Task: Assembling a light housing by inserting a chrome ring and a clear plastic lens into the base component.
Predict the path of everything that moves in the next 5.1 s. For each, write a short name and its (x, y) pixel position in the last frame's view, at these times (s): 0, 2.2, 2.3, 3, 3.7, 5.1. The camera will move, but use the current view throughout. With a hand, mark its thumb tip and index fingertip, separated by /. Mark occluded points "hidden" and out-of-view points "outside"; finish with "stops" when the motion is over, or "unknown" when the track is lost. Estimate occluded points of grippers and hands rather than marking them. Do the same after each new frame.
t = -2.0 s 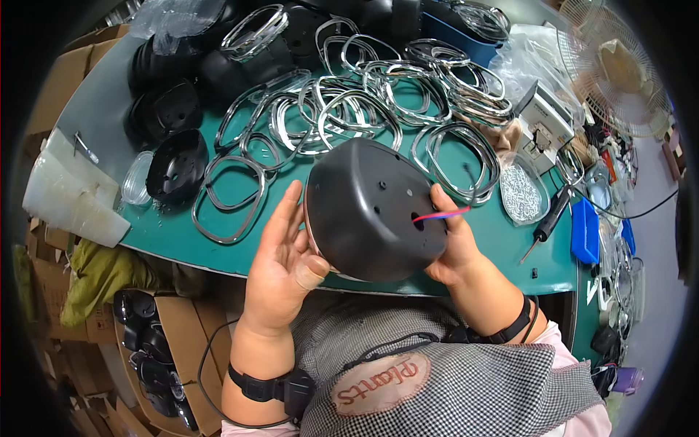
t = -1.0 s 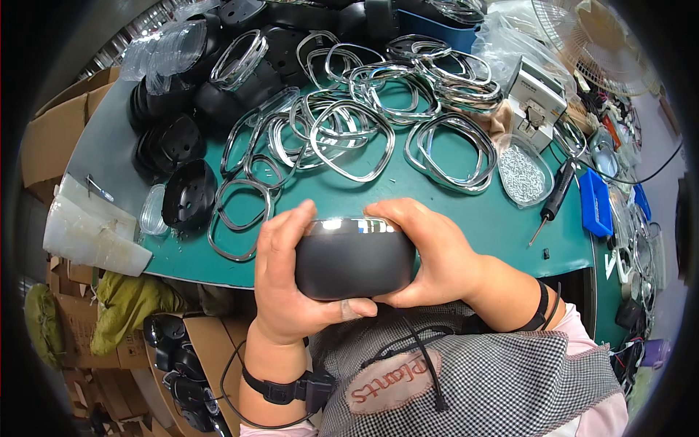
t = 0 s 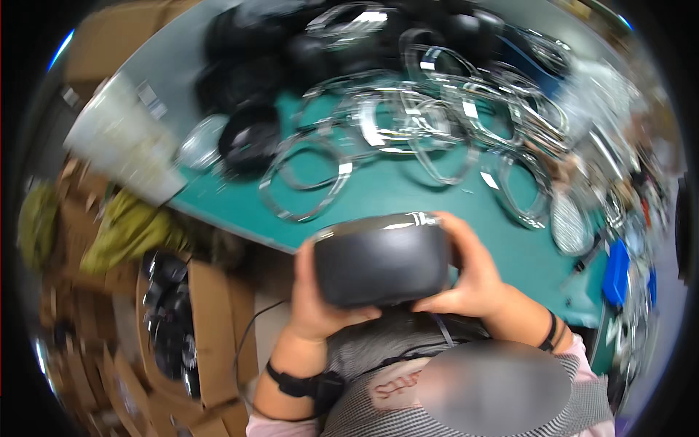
left hand: (378, 322)/(324, 231) (338, 210)/(319, 175) (338, 208)/(323, 174) (320, 203)/(305, 170) (305, 335)/(290, 317) (305, 347)/(302, 345)
right hand: (416, 314)/(428, 220) (490, 261)/(489, 234) (490, 261)/(489, 235) (479, 260)/(477, 237) (466, 283)/(463, 255) (404, 269)/(390, 235)

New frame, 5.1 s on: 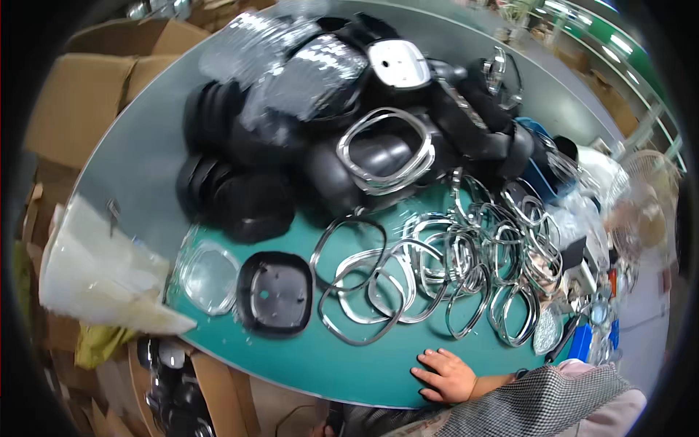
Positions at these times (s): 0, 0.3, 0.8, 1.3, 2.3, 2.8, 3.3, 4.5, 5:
left hand: (328, 428)/(322, 424) outside outside outside unknown
right hand: (427, 392)/(418, 371) (435, 382)/(426, 358) (433, 363)/(422, 341) (366, 321)/(357, 304) outside outside outside outside outside

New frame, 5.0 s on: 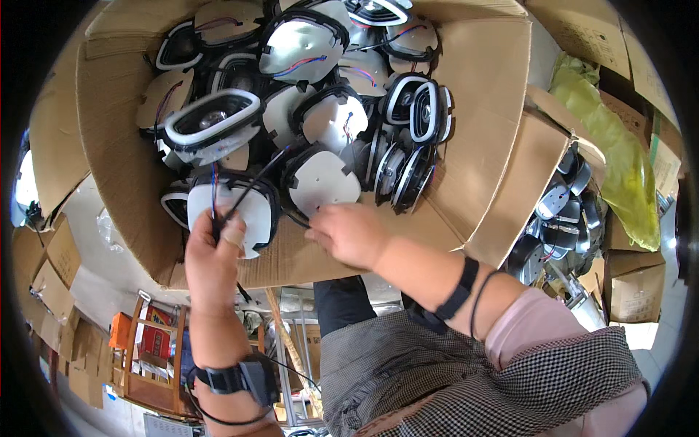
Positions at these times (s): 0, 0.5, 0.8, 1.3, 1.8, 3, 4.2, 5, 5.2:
large bunch of wired light modules: (222, 169) (240, 286) (191, 279) (222, 267) (207, 234) (245, 180) (281, 188) (303, 182) (257, 182)
left hand: (235, 218)/(236, 214) (184, 351)/(203, 357) (156, 365)/(184, 371) (192, 337)/(209, 337) (212, 293)/(231, 310) (230, 265)/(249, 270) (272, 272)/(290, 275) (297, 273)/(286, 261) (258, 272)/(261, 268)
right hand: (311, 235)/(319, 230) (258, 380)/(251, 370) (344, 179)/(365, 140) (299, 208)/(313, 205) (265, 274)/(241, 238) (342, 78)/(357, 49) (375, 77)/(375, 59) (308, 313)/(301, 300) (329, 208)/(321, 174)

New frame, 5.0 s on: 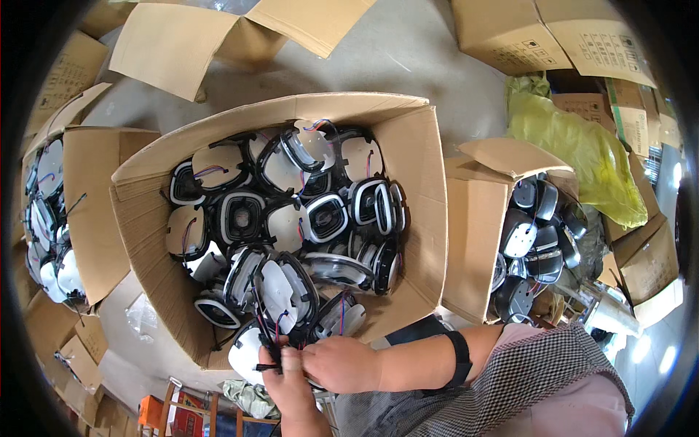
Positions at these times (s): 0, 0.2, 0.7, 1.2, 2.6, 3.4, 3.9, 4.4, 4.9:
large bunch of wired light modules: (288, 295) (262, 297) (267, 296) (272, 292) (293, 283) (272, 295) (278, 300) (296, 293) (315, 291)
left hand: (296, 350)/(288, 343) (271, 351)/(273, 349) (252, 349)/(261, 365) (289, 335)/(292, 334) (277, 338)/(305, 332) (263, 345)/(273, 348) (290, 335)/(308, 341) (295, 337)/(322, 346) (357, 342)/(343, 342)
right hand: (307, 375)/(302, 368) (297, 312)/(291, 294) (324, 130)/(333, 126) (319, 352)/(318, 343) (310, 366)/(289, 340) (392, 206)/(400, 190) (422, 351)/(417, 332) (393, 419)/(383, 416) (374, 419)/(368, 416)

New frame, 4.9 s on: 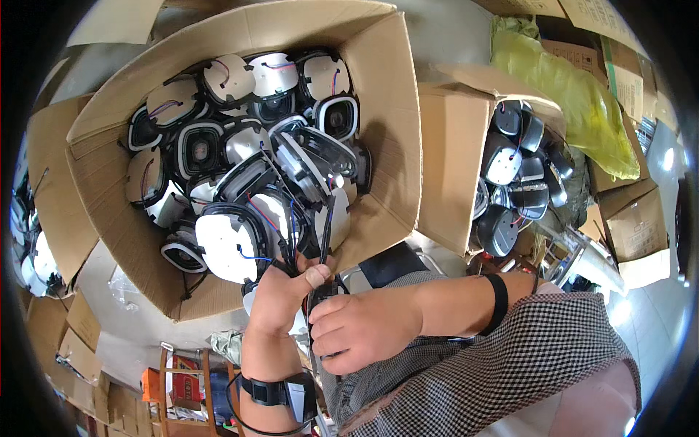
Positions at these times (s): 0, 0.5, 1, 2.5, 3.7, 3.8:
large bunch of wired light modules: (273, 213) (274, 215) (178, 277) (164, 299) (210, 281) (208, 282)
left hand: (324, 270)/(307, 271) (255, 264)/(265, 268) (142, 349)/(164, 352) (122, 374)/(131, 364) (191, 365)/(195, 356) (194, 363)/(198, 353)
right hand: (347, 362)/(339, 358) (355, 357)/(331, 363) (331, 180)/(340, 168) (290, 222)/(282, 202) (246, 412)/(239, 400) (244, 417)/(238, 404)

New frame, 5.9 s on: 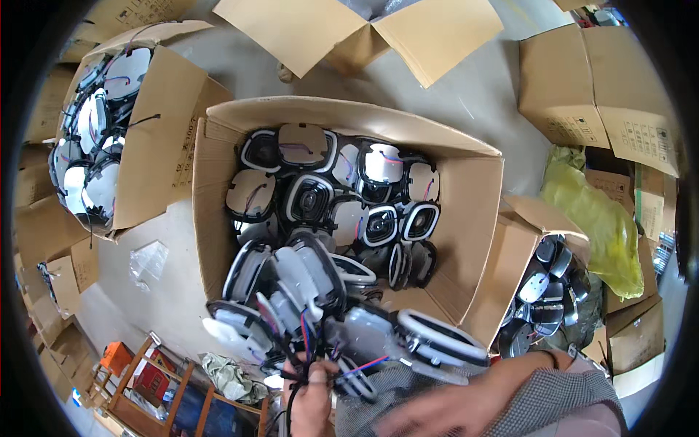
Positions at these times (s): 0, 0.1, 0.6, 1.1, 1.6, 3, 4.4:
large bunch of wired light modules: (311, 306) (316, 321) (266, 380) (249, 378) (281, 408) hidden outside
pair of wired light modules: (251, 193) (251, 193) (251, 193) (265, 186) (369, 252) (549, 433) outside
left hand: (316, 363)/(314, 359) (301, 381)/(290, 371) outside outside outside (607, 392)/(597, 396) outside
right hand: outside (572, 426)/outside (295, 226)/(263, 217) (274, 231)/(267, 225) (386, 279)/(396, 272) (554, 433)/(550, 427) outside

